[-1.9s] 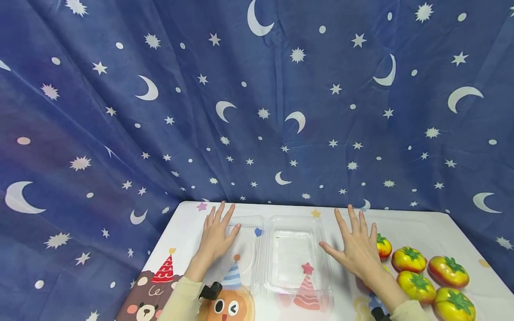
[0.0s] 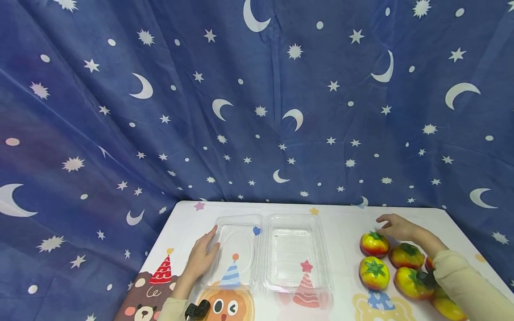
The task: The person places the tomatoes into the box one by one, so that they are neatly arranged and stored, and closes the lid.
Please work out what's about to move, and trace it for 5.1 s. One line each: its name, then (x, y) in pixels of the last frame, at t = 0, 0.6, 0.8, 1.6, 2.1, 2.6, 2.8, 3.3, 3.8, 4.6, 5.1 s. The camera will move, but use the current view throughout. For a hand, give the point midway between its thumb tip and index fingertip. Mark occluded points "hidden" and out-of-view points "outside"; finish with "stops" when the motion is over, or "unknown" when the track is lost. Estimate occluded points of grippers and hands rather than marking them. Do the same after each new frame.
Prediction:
yellow-red tomato: (374, 244) (372, 245) (372, 245) (366, 246) (343, 222) (299, 217) (288, 224) (278, 233) stops
right hand: (374, 228) (370, 233) (369, 233) (364, 233) (343, 212) (301, 207) (289, 213) (278, 226) (278, 228) (282, 225) (281, 225)

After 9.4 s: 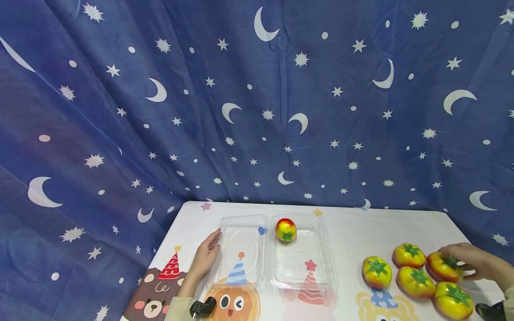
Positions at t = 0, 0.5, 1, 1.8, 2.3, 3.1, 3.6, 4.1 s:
yellow-red tomato: hidden hidden (428, 235) (333, 208) (307, 219) (291, 242) (287, 247) (287, 247)

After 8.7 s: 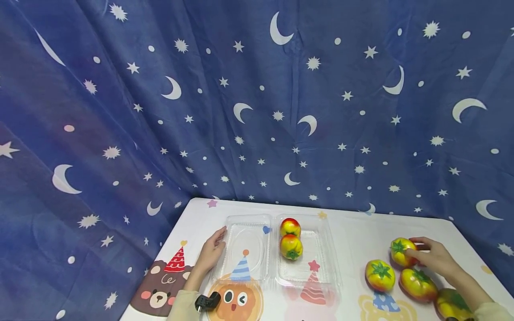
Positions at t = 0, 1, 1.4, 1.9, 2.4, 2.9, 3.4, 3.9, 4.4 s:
yellow-red tomato: hidden (366, 232) (335, 238) (309, 255) (299, 265) (292, 267) stops

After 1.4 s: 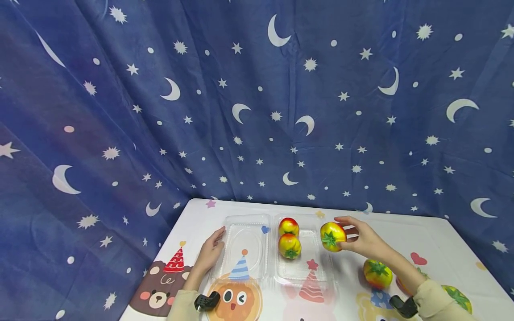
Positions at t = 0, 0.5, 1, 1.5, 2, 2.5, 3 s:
yellow-red tomato: (333, 236) (307, 254) (298, 264) (291, 266) stops
right hand: (334, 232) (308, 250) (298, 262) (294, 264) (296, 263) (302, 256) (346, 232)

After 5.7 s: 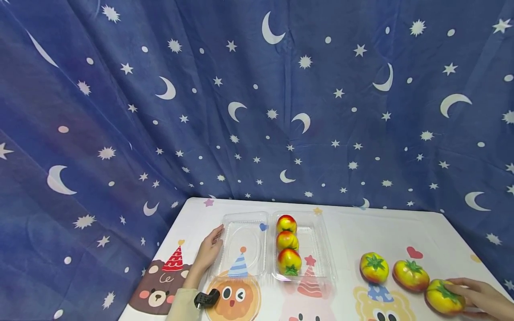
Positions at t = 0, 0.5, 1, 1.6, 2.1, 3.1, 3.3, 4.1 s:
yellow-red tomato: hidden hidden (437, 272) (366, 221) (328, 212) (309, 226) stops
yellow-red tomato: (411, 276) (411, 276) (403, 264) (397, 241) stops

